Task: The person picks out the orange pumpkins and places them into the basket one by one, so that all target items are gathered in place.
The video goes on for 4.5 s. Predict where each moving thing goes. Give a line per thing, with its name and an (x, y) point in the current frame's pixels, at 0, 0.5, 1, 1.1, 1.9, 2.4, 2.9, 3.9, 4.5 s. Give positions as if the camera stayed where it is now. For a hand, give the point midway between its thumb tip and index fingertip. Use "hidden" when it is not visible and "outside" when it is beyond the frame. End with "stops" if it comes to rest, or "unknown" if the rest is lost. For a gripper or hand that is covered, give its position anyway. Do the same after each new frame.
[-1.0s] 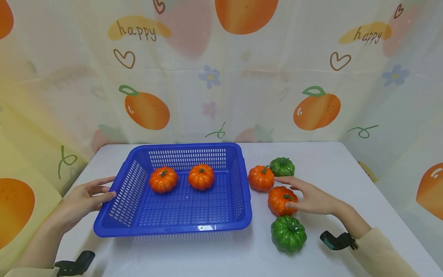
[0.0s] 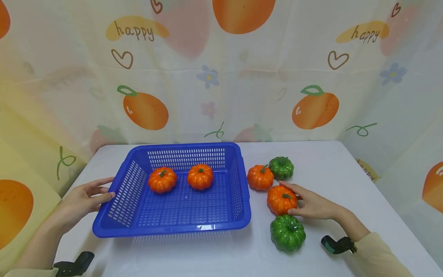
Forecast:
orange pumpkin: (282, 200) (281, 200) (282, 199) (282, 199) (283, 191) (278, 183) (270, 177) (253, 161) (238, 159)
right hand: (278, 196) (278, 196) (278, 195) (278, 195) (279, 187) (273, 180) (266, 174) (250, 158) (234, 156)

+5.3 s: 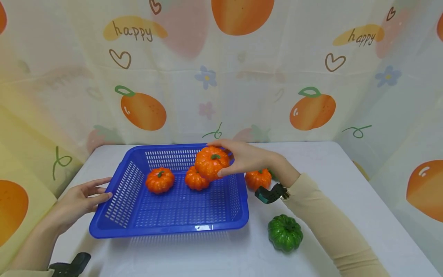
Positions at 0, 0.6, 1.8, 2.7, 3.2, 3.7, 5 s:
orange pumpkin: (212, 163) (195, 171) (166, 187) (159, 199) (156, 205) (155, 209) (153, 210)
right hand: (208, 159) (190, 167) (162, 184) (154, 195) (152, 201) (151, 204) (148, 205)

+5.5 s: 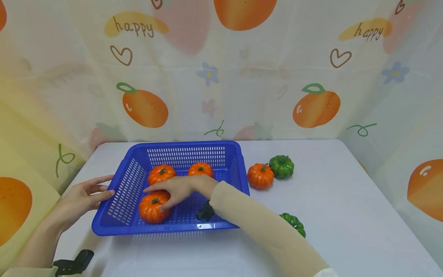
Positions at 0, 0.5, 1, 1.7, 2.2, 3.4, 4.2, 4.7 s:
right hand: (149, 200) (155, 194) (161, 185) (177, 170) (201, 156) (245, 155) (254, 162) (255, 168)

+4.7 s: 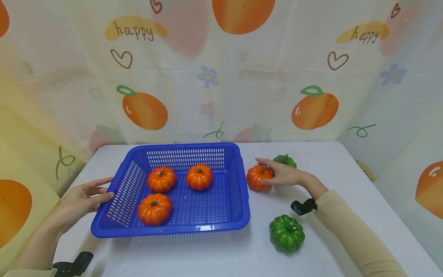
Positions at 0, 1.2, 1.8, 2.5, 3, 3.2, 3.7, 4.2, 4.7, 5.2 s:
orange pumpkin: (260, 178) (259, 179) (260, 174) (262, 165) (261, 160) (262, 158) (260, 154) (253, 153) (241, 157) (227, 162)
right hand: (254, 170) (254, 175) (256, 172) (258, 163) (257, 157) (256, 155) (253, 152) (245, 151) (233, 155) (221, 158)

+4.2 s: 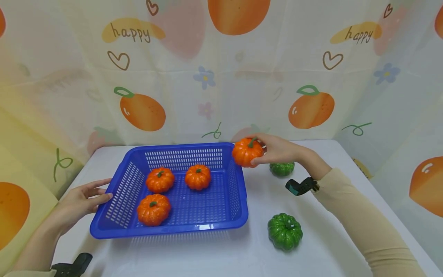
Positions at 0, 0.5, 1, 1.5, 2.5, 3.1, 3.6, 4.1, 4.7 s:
orange pumpkin: (248, 152) (236, 155) (224, 160) (215, 163) (196, 175) (194, 183) (193, 189) (194, 195) (195, 202)
right hand: (243, 151) (230, 154) (219, 158) (210, 162) (192, 172) (189, 181) (188, 188) (189, 194) (189, 200)

